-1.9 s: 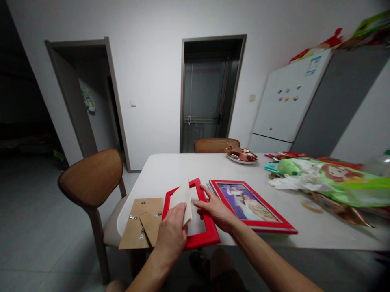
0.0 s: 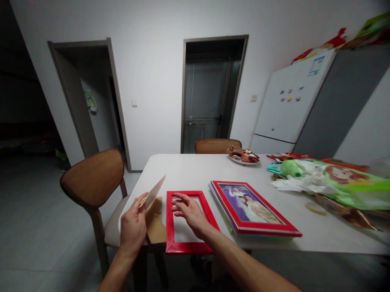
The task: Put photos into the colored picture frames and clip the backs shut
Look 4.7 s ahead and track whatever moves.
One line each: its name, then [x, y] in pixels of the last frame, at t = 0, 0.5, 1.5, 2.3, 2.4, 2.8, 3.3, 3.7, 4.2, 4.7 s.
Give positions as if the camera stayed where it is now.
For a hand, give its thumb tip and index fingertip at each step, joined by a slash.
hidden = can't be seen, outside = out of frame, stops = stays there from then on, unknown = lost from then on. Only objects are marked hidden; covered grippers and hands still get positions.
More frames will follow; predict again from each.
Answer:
photo of a couple: [152, 195] [194, 205] [193, 217] [190, 217] [189, 217] [188, 216] [188, 217] [185, 216] [187, 218] [185, 216]
left hand: [145, 206]/[148, 194] [173, 221]/[170, 207] [178, 242]/[179, 227] [180, 239]/[181, 236] [181, 238]/[180, 234] [185, 241]/[181, 235] [183, 240]/[180, 235] [187, 243]/[182, 228] [186, 246]/[180, 237] [185, 244]/[180, 235]
right hand: [176, 203]/[174, 195] [204, 198]/[198, 190] [204, 208]/[197, 203] [198, 209]/[201, 205] [197, 210]/[200, 205] [194, 223]/[195, 209] [194, 242]/[194, 213] [193, 225]/[192, 208] [199, 205]/[197, 197] [197, 203]/[200, 206]

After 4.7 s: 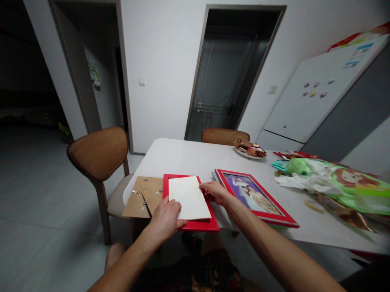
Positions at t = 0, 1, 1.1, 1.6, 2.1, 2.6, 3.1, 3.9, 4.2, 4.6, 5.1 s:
brown frame backing board: [144, 196] [144, 196] [144, 196] [144, 196] [147, 195] [167, 186] [188, 198] [186, 198] [186, 197] [188, 198] [185, 196]
left hand: [186, 221]/[181, 213] [182, 226]/[179, 201] [182, 226]/[179, 202] [175, 226]/[174, 200] [138, 217]/[139, 202] [163, 209]/[162, 191] [188, 224]/[185, 212] [179, 230]/[183, 219] [183, 227]/[183, 218] [180, 227]/[180, 219] [201, 223]/[196, 208]
right hand: [199, 187]/[202, 190] [198, 191]/[197, 193] [198, 191]/[198, 194] [196, 193]/[197, 190] [146, 212]/[147, 196] [183, 201]/[175, 189] [203, 213]/[193, 203] [195, 209]/[189, 203] [196, 213]/[192, 204] [206, 196]/[203, 186] [207, 197]/[204, 193]

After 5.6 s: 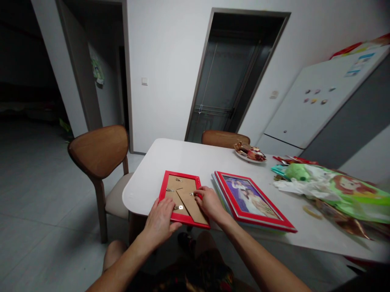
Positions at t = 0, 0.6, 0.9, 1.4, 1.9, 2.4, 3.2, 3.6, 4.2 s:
small red picture frame: [183, 197] [180, 196] [180, 198] [180, 197] [181, 197] [179, 199] [178, 202] [175, 204] [182, 202]
left hand: [178, 224]/[177, 204] [177, 222]/[175, 201] [176, 224]/[175, 202] [176, 222]/[175, 203] [176, 222]/[175, 205] [176, 224]/[175, 204] [180, 227]/[178, 210] [181, 232]/[178, 212] [181, 235]/[181, 212]
right hand: [196, 196]/[193, 195] [195, 193]/[191, 195] [195, 195]/[192, 195] [179, 216]/[175, 217] [179, 224]/[176, 216] [169, 190]/[168, 194] [170, 192]/[170, 193] [179, 181]/[180, 183] [183, 176]/[183, 180]

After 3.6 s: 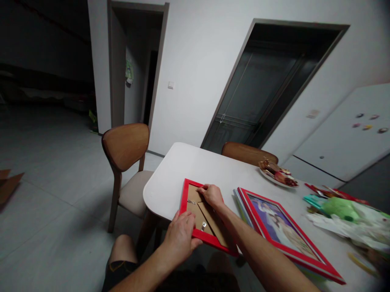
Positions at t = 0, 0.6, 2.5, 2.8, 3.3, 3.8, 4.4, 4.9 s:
small red picture frame: [205, 213] [219, 213] outside [319, 204] [257, 175] [253, 177] stops
photo of a couple: hidden hidden hidden [367, 215] [278, 176] [274, 173] stops
stack of picture frames topped with a purple wedding photo: [282, 230] [282, 230] [349, 260] [276, 208] [245, 189] [243, 180] stops
left hand: [200, 243]/[199, 222] [201, 248]/[202, 222] [268, 232]/[260, 215] [223, 198]/[225, 188] [197, 190]/[201, 180] [189, 184]/[188, 172] [253, 176]/[238, 149] [232, 148]/[238, 173]
right hand: [199, 189]/[200, 191] [204, 184]/[203, 188] [297, 226]/[289, 218] unknown

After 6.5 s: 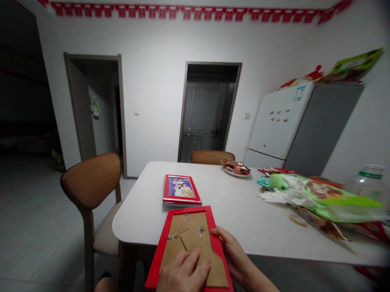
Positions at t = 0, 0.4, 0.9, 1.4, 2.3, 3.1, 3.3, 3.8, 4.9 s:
small red picture frame: [190, 246] [189, 236] [188, 230] [183, 229] [184, 227] [184, 224] [183, 223] [189, 232] [191, 225]
brown frame backing board: [191, 244] [189, 234] [187, 228] [180, 227] [181, 226] [181, 220] [181, 221] [173, 213] [151, 222]
left hand: [199, 286]/[212, 261] [204, 267]/[211, 254] [187, 270]/[185, 238] [179, 267]/[177, 241] [176, 259]/[174, 240] [175, 255]/[173, 239] [174, 255]/[174, 237] [166, 222]/[164, 209] [141, 221]/[141, 210]
right hand: [212, 231]/[198, 225] [204, 225]/[199, 215] [199, 222]/[193, 217] [171, 223]/[169, 223] [179, 214]/[176, 207] [181, 236]/[177, 236] [185, 229]/[182, 218] [180, 218]/[177, 206] [206, 218]/[207, 204]

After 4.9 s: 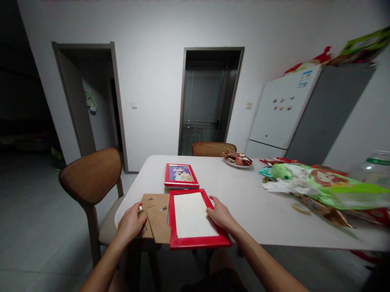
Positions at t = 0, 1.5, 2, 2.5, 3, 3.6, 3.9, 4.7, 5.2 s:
small red picture frame: [194, 217] [205, 220] stops
photo of a couple: [193, 214] [176, 216] [176, 214] [181, 195] [209, 216] [202, 213] stops
brown frame backing board: [154, 217] [149, 215] [149, 215] [149, 215] [149, 215] [149, 215] [149, 215] [152, 215] [184, 211]
left hand: [144, 215]/[143, 204] [159, 227]/[160, 215] [174, 234]/[182, 222] [166, 201]/[166, 192] [191, 235]/[190, 217] [195, 251]/[195, 232] [197, 249]/[197, 233] [139, 234]/[142, 218] [173, 230]/[174, 215]
right hand: [210, 210]/[210, 196] [220, 213]/[218, 206] [216, 213]/[212, 205] [190, 206]/[183, 207] [218, 209]/[209, 199] [211, 205]/[208, 203] [209, 208]/[212, 207] [150, 236]/[153, 215] [198, 230]/[189, 210]

